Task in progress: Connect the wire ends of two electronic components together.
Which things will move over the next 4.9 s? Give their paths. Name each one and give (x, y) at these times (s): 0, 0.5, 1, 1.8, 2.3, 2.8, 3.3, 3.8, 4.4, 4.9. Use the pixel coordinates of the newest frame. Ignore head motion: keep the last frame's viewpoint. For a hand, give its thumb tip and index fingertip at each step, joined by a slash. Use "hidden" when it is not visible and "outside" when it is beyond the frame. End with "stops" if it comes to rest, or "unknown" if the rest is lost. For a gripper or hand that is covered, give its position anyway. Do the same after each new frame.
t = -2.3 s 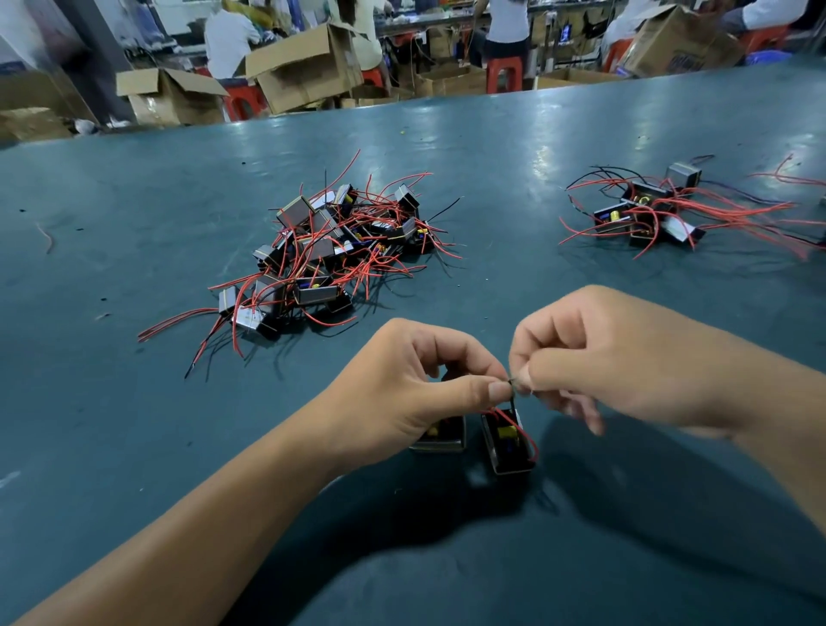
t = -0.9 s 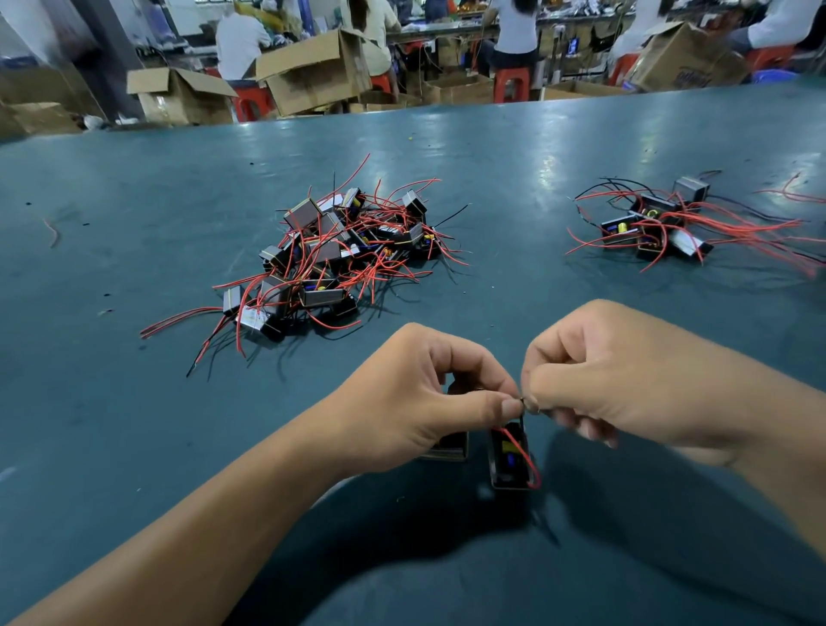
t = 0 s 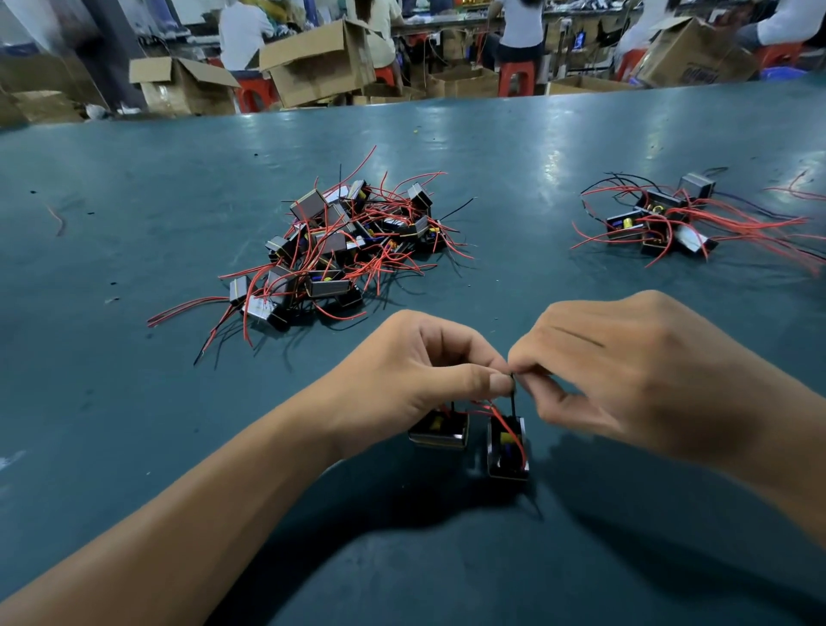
small metal-cased component with red and black wires: (440, 430) (441, 429) (445, 425) (437, 432) (438, 433) (439, 430) (444, 410) (432, 407) (437, 402) (433, 389)
small metal-cased component with red and black wires: (507, 449) (506, 451) (507, 452) (504, 462) (504, 463) (505, 464) (506, 436) (509, 417) stops
left hand: (509, 389)/(508, 395) (518, 389)/(509, 395) (522, 389)/(513, 395) (506, 393)/(501, 395) (503, 394)/(503, 398) (512, 389)/(509, 393) (502, 363)/(501, 371) (483, 343)/(482, 352) (440, 409)/(445, 358) (443, 407)/(454, 359)
right hand: (528, 350)/(534, 367) (523, 377)/(537, 381) (518, 381)/(543, 386) (531, 357)/(537, 366) (535, 362)/(537, 367) (527, 380)/(537, 382) (513, 350)/(524, 372) (503, 361)/(516, 369) (534, 421)/(475, 370) (508, 455)/(473, 373)

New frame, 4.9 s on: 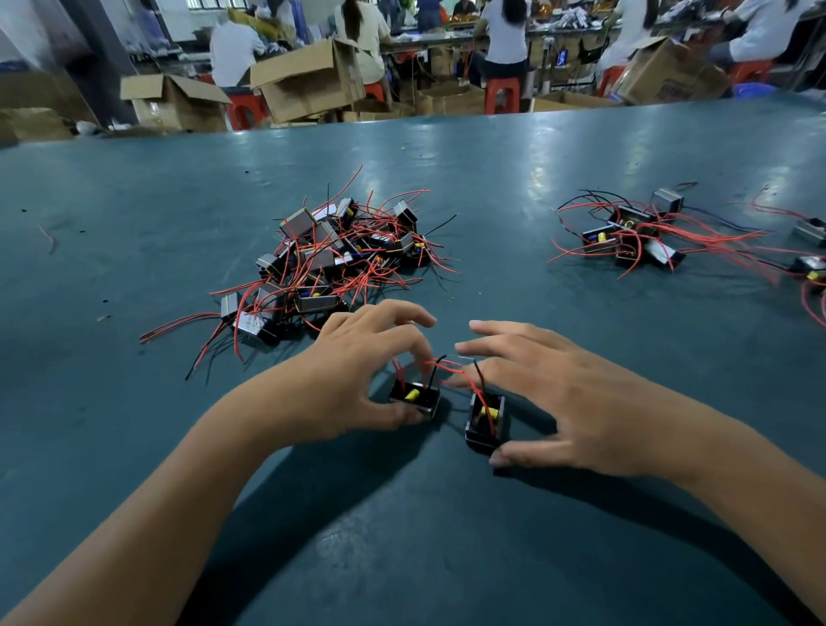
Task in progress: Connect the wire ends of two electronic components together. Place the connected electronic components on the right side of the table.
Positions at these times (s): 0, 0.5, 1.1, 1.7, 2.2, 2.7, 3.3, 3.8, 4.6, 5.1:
small metal-cased component with red and black wires: (416, 398) (392, 392) (391, 385) (415, 389) (449, 373) (462, 374) (479, 370) (484, 374) (571, 301) (622, 260)
small metal-cased component with red and black wires: (487, 421) (513, 399) (515, 370) (509, 379) (494, 393) (502, 376) (513, 367) (510, 361) (609, 295) (658, 262)
left hand: (425, 415)/(435, 369) (411, 412)/(401, 371) (408, 402)/(408, 368) (432, 408)/(430, 362) (455, 388)/(446, 352) (470, 390)/(458, 356) (429, 379)/(455, 375) (405, 346)/(426, 339) (395, 336)/(413, 334) (332, 301)/(316, 288)
right hand: (485, 459)/(453, 382) (503, 426)/(500, 379) (520, 408)/(511, 353) (518, 385)/(493, 358) (491, 409)/(495, 377) (479, 382)/(510, 367) (463, 388)/(512, 359) (475, 385)/(532, 362) (572, 237)/(600, 232) (400, 259)/(398, 232)

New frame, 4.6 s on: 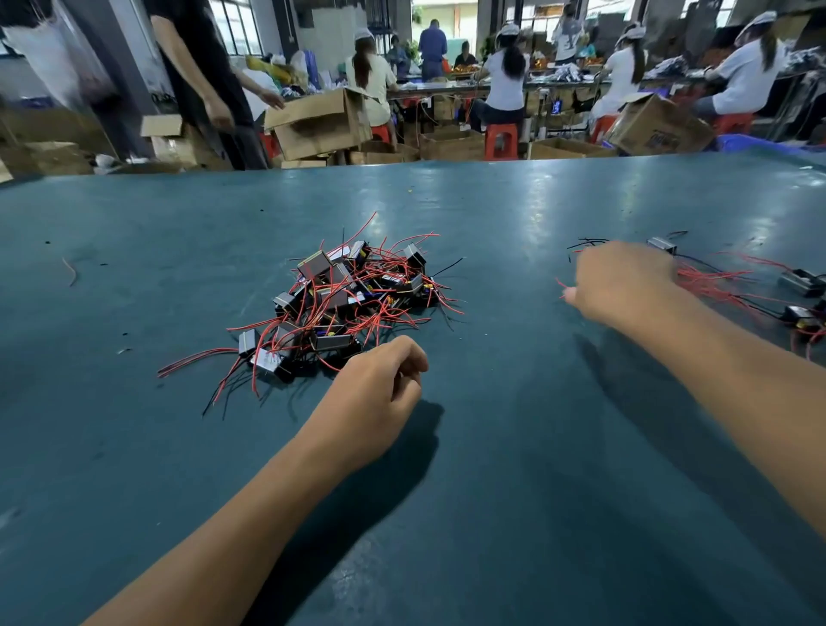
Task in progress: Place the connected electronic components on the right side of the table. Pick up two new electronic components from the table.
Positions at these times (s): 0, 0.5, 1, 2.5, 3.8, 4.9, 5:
small metal-cased component with red and black wires: (573, 347) (617, 310) stops
small metal-cased component with red and black wires: (603, 346) (651, 313) stops
left hand: (406, 376)/(424, 374) (345, 339)/(330, 326) (336, 322)/(327, 330) (454, 434)/(459, 385) (446, 429)/(451, 399) stops
right hand: (571, 284)/(597, 280) (409, 300)/(407, 274) (429, 282)/(429, 265) (462, 428)/(466, 407) (458, 431)/(460, 410) (458, 441)/(467, 422) (458, 439)/(464, 422)

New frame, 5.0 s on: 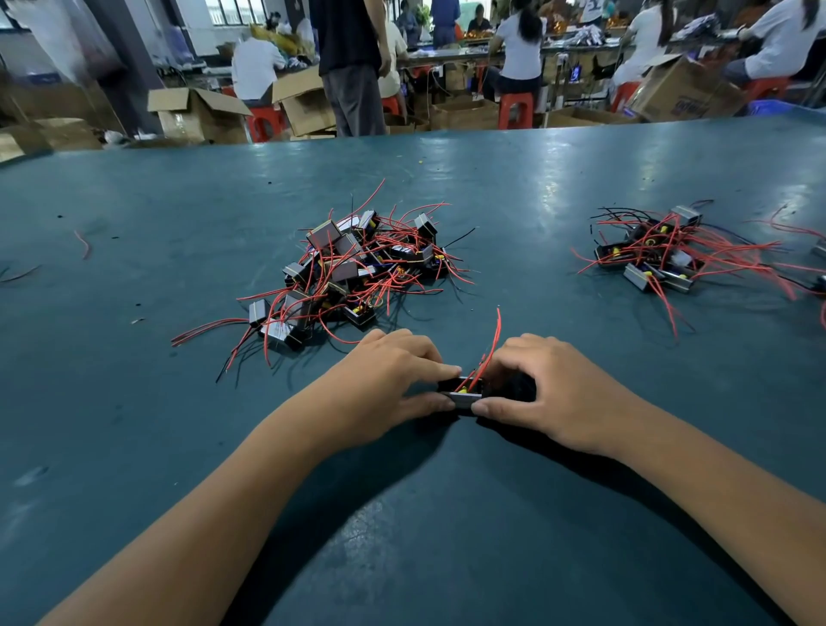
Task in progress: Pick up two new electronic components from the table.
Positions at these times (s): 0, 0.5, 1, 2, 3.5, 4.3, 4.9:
small metal-cased component with red and black wires: (296, 303) (298, 306) (300, 308) (405, 296) (471, 345) (475, 353) (478, 376)
left hand: (455, 400)/(464, 370) (354, 278)/(352, 265) (318, 310)/(299, 295) (383, 275)/(391, 285) (467, 353)/(479, 346) (480, 360)/(484, 363) (501, 386)/(501, 374)
right hand: (469, 407)/(476, 390) (494, 348)/(513, 361) (494, 350)/(507, 363) (497, 335)/(496, 329) (475, 357)/(473, 325) (477, 353)/(481, 334) (495, 356)/(487, 348)

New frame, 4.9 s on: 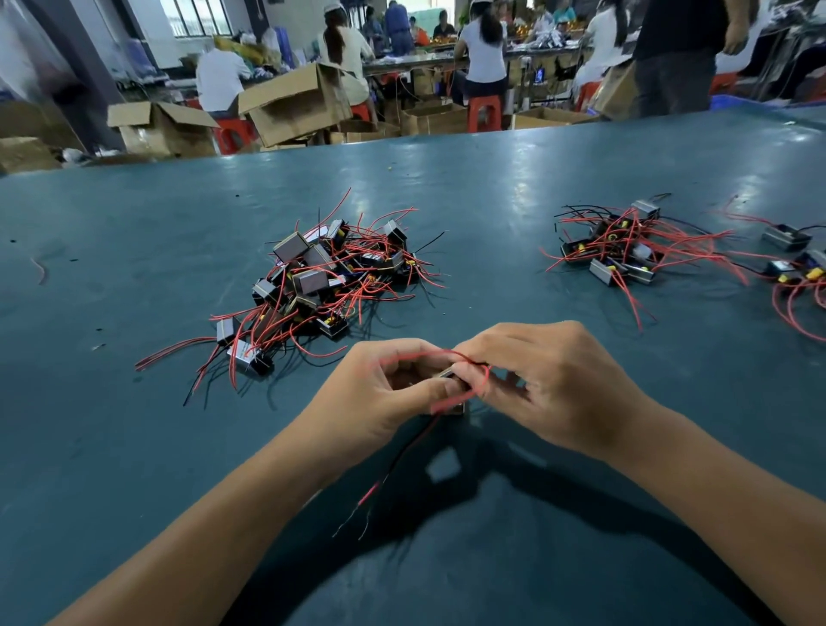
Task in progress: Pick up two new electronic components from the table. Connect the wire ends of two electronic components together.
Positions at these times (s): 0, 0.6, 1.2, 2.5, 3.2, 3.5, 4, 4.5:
small metal-cased component with red and black wires: (452, 409) (439, 400) (462, 377) stops
small metal-cased component with red and black wires: (448, 379) (380, 331) (430, 353) (435, 415) (422, 416) (432, 411) (432, 408) (423, 430)
left hand: (470, 388)/(471, 376) (381, 333)/(379, 322) (439, 347)/(439, 349) (434, 360)/(427, 365) (390, 399)/(402, 402) (392, 391)/(414, 385) (433, 403)/(444, 391) (441, 392)/(445, 399)
right hand: (463, 359)/(456, 351) (444, 403)/(439, 348) (431, 371)/(441, 339) (428, 425)/(450, 432) (424, 421)/(439, 421) (426, 421)/(442, 423) (428, 422)/(435, 419) (457, 379)/(466, 380)

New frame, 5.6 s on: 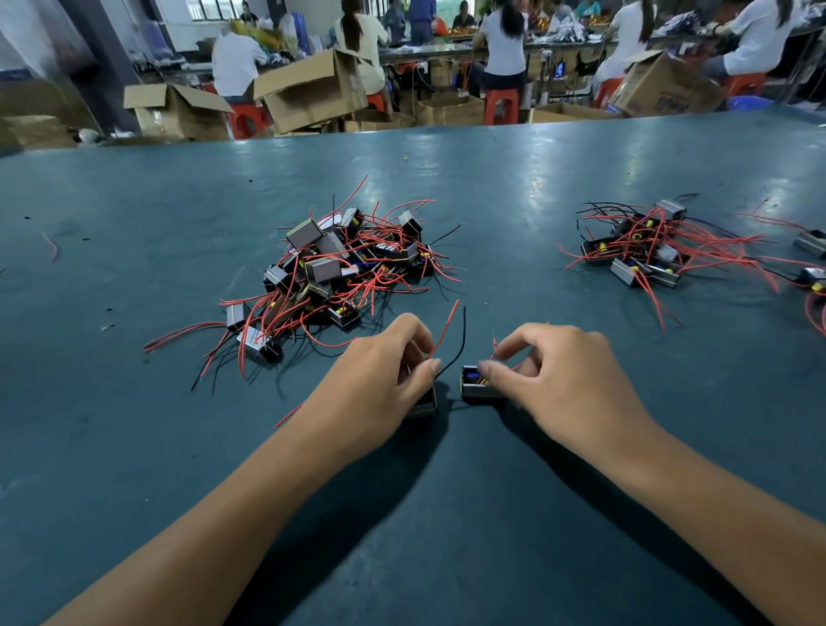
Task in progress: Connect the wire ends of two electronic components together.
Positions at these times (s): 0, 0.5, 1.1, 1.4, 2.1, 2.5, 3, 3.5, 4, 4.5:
small metal-cased component with red and black wires: (481, 382) (485, 385) (484, 385) (482, 381) (486, 384) (485, 386) (491, 388) (498, 401) (488, 400) (492, 388)
small metal-cased component with red and black wires: (419, 403) (420, 402) (397, 385) (389, 379) (365, 376) stops
left hand: (437, 359)/(424, 362) (436, 358)/(422, 370) (407, 344)/(420, 343) (395, 335)/(408, 334) (469, 389)/(466, 358) (477, 385)/(474, 366) (459, 383)/(467, 370) (475, 392)/(477, 372) (482, 383)/(473, 389) (469, 378)/(466, 378)
right hand: (479, 359)/(498, 361) (492, 340)/(496, 357) (486, 364)/(504, 374) (473, 386)/(495, 367) (476, 373)/(476, 369) (479, 372)/(487, 374) (507, 344)/(513, 365) (491, 366)/(494, 379) (490, 377)/(494, 381) (490, 406)/(482, 405)

